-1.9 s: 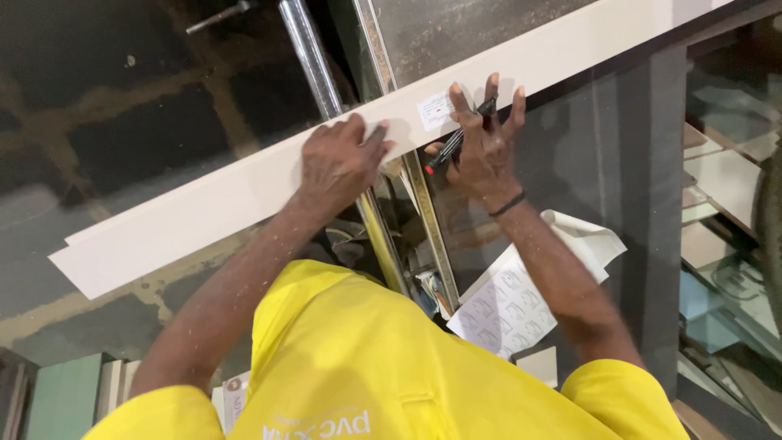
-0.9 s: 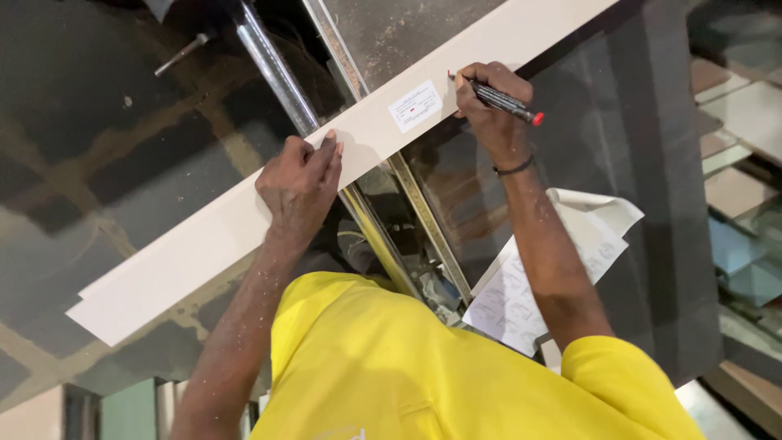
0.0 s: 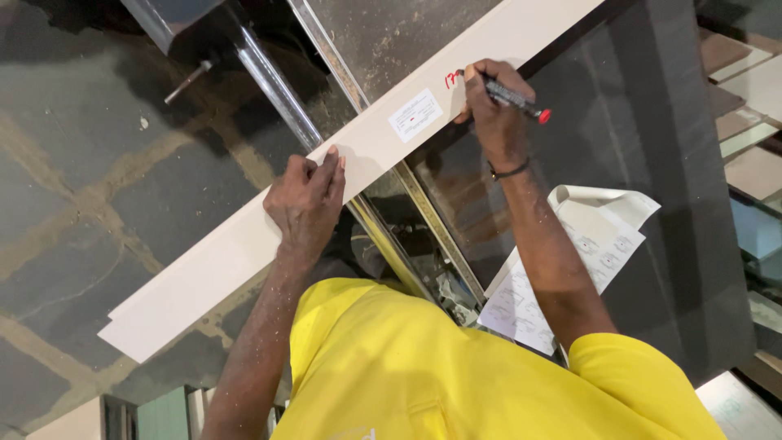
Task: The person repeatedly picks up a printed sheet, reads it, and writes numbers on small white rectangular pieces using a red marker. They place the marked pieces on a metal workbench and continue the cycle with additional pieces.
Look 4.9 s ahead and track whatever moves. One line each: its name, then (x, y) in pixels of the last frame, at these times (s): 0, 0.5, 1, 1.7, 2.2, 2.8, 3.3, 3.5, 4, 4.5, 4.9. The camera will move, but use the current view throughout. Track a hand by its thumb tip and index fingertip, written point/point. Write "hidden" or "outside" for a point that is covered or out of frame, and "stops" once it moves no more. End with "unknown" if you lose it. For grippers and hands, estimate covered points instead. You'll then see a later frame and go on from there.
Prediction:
red permanent marker: (506, 95) (519, 90) (635, 279) (622, 248) (634, 250) (640, 264) (641, 278) (637, 274) (633, 274) (592, 284) (656, 296)
printed label sheet: (547, 279) (547, 279) (564, 279) (551, 268) (562, 279) (563, 280) (561, 278) (559, 276) (558, 276) (550, 280) (566, 280)
left hand: (341, 162)/(335, 148) (337, 162)/(331, 151) (493, 288)/(504, 269) (481, 301)/(497, 266) (605, 225)/(630, 208) (609, 222)/(617, 214) (632, 230)/(621, 226) (642, 236)/(622, 235) (633, 239)/(623, 239) (642, 230)/(639, 222) (661, 238)/(658, 218)
right hand: (470, 73)/(469, 72) (489, 71)/(487, 70) (640, 246)/(647, 242) (601, 236)/(632, 224) (618, 233)/(635, 236) (651, 248)/(654, 250) (630, 253)/(643, 257) (628, 251)/(645, 248) (624, 252)/(637, 253) (609, 269)/(608, 263) (645, 272)/(670, 274)

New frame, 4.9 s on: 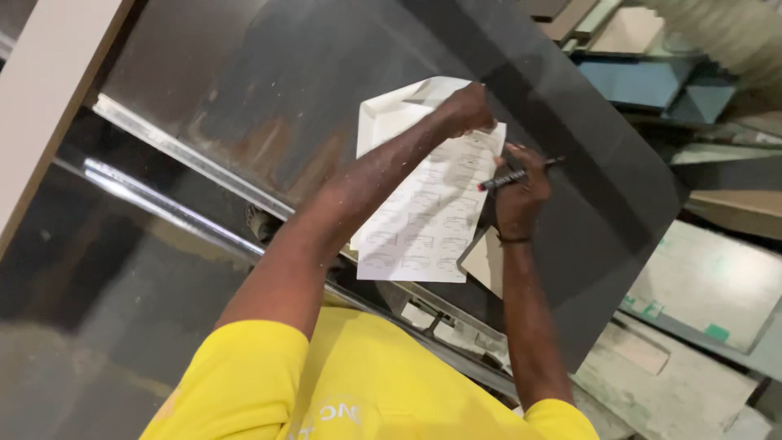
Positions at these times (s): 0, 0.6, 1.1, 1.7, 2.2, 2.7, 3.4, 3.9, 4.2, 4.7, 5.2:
red permanent marker: (516, 176) (475, 209) (58, 70) outside outside (185, 32) outside outside outside outside outside
printed label sheet: (428, 198) (425, 197) (354, 180) stops
small white sticker label: hidden hidden outside outside (92, 20) (119, 28) (80, 28) stops
left hand: (501, 119)/(495, 103) (503, 91)/(494, 86) outside (54, 100)/(22, 86) (143, 72)/(125, 47) (110, 106)/(87, 93) (87, 106)/(66, 91) (94, 115)/(72, 99) (86, 114)/(67, 101) stops
right hand: (499, 158)/(514, 147) (477, 180)/(476, 177) (27, 63)/(21, 36) outside (150, 3)/outside (169, 48)/outside outside outside outside outside outside

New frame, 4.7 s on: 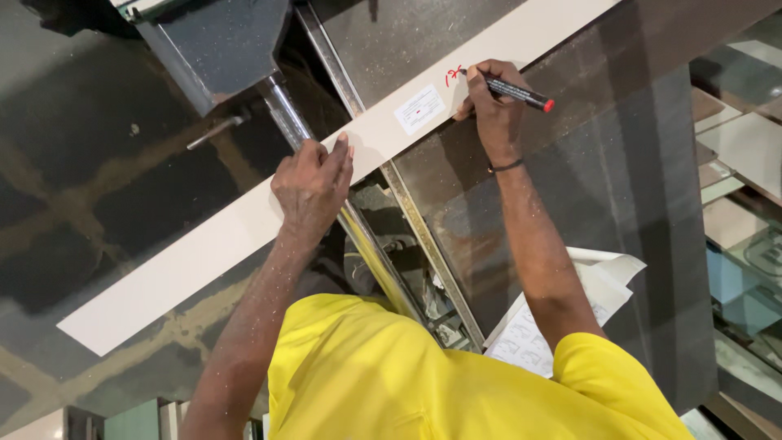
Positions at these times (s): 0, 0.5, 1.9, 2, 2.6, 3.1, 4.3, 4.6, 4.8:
red permanent marker: (511, 90) (512, 88) (504, 371) (508, 370) (525, 391) (551, 348) (555, 288) (567, 280) (579, 282)
printed label sheet: (544, 325) (544, 325) (571, 334) (568, 333) (566, 325) (557, 325) (550, 316) (541, 311) (543, 303)
small white sticker label: hidden hidden (550, 272) (550, 272) (550, 272) (550, 272) (541, 273) (552, 267) (567, 265)
left hand: (349, 154)/(344, 138) (348, 153)/(343, 139) (445, 307)/(442, 299) (453, 311)/(449, 302) (505, 281)/(492, 271) (519, 277)/(513, 263) (528, 274)/(527, 257) (526, 272)/(522, 252) (524, 269)/(520, 250)
right hand: (473, 70)/(476, 69) (480, 65)/(482, 65) (492, 358)/(502, 349) (492, 356)/(504, 347) (506, 368)/(524, 365) (538, 328)/(551, 326) (543, 276)/(554, 273) (554, 262)/(568, 265) (571, 261)/(589, 264)

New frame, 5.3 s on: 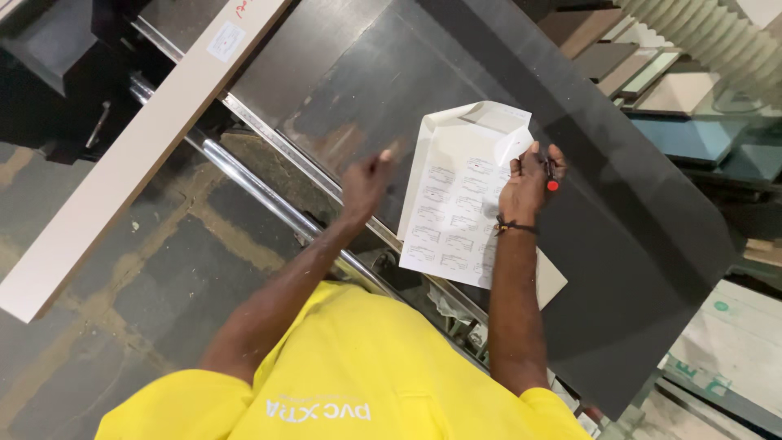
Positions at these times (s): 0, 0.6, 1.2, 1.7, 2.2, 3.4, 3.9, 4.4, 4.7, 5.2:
red permanent marker: (547, 171) (464, 150) (453, 156) hidden hidden (357, 147) (193, 11) outside (258, 73) (261, 78)
small white sticker label: (444, 144) (423, 132) (414, 136) (420, 182) hidden (310, 162) (166, 35) outside (244, 55) (248, 62)
long white board strip: hidden hidden hidden outside outside (237, 70) (235, 94) (192, 66) (170, 71) (207, 84)
red marker cap: hidden hidden hidden hidden hidden (157, 276) (104, 365) hidden hidden hidden
left hand: (387, 157)/(389, 164) (301, 84)/(324, 103) outside outside outside (127, 247)/(145, 249) (81, 327)/(109, 341) (125, 232)/(148, 269) (177, 134)/(188, 165) (236, 134)/(187, 107)
right hand: (534, 148)/(551, 147) (447, 130)/(464, 124) (433, 130)/(454, 126) (436, 172)/(455, 168) unknown

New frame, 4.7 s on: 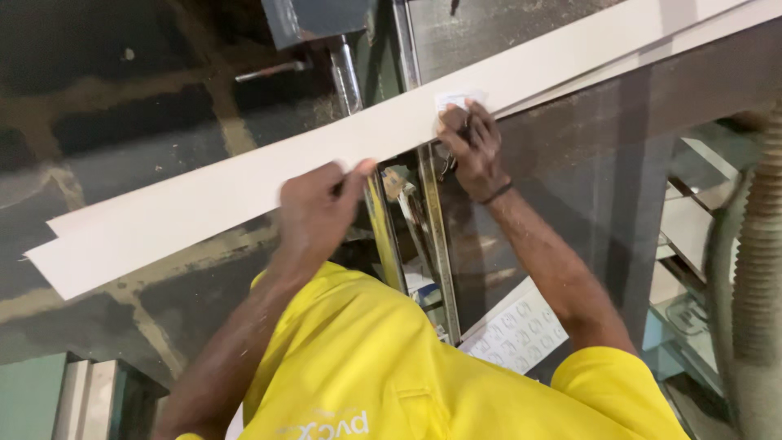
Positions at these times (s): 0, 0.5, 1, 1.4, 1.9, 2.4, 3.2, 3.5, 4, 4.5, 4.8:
red permanent marker: (462, 137) (456, 136) (555, 141) (534, 99) (541, 99) (545, 96) (524, 225) (458, 357) (481, 380) (456, 380) (482, 383)
printed label sheet: (519, 336) (519, 336) (519, 336) (519, 336) (519, 336) (519, 336) (519, 336) (519, 336) (519, 336) (498, 303) (502, 302)
left hand: (368, 173)/(349, 197) (396, 171)/(371, 115) (391, 165)/(371, 114) (392, 170)/(373, 118) (396, 170)/(377, 116) (396, 170)/(378, 116) (397, 166)/(384, 126) (449, 260)/(447, 265) (483, 294)/(484, 279) (474, 283)/(470, 272) (477, 292)/(469, 283)
right hand: (451, 124)/(442, 121) (452, 112)/(477, 89) (574, 139)/(544, 90) (494, 79)/(500, 86) (504, 75)/(507, 80) (508, 68)/(510, 76) (493, 190)/(498, 183) (457, 322)/(460, 313) (466, 363)/(491, 353) (458, 366)/(463, 356) (465, 362)/(483, 359)

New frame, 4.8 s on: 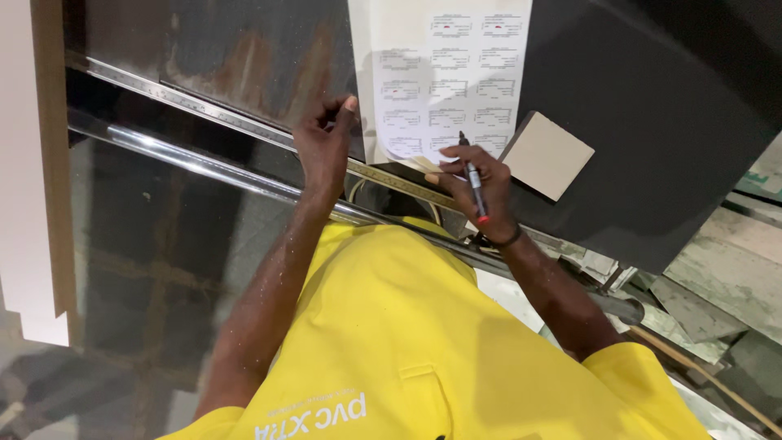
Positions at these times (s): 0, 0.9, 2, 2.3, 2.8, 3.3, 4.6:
red permanent marker: (473, 178) (510, 172) (476, 60) (485, 48) (483, 50) (496, 40) (609, 183)
printed label sheet: (446, 71) (451, 75) (452, 89) (461, 83) (465, 82) (468, 82) (441, 117)
small white sticker label: (451, 26) hidden (440, 55) (447, 37) (452, 26) (463, 24) (562, 143)
left hand: (353, 101)/(351, 100) (382, 97)/(385, 112) (423, 73)/(415, 52) (440, 54)/(413, 22) (438, 55)/(427, 29) (435, 66)/(427, 33) outside
right hand: (433, 176)/(445, 155) (461, 164)/(480, 146) (442, 58)/(456, 32) (450, 39)/(458, 19) (464, 38)/(461, 21) (462, 19)/(481, 14) (592, 147)/(619, 140)

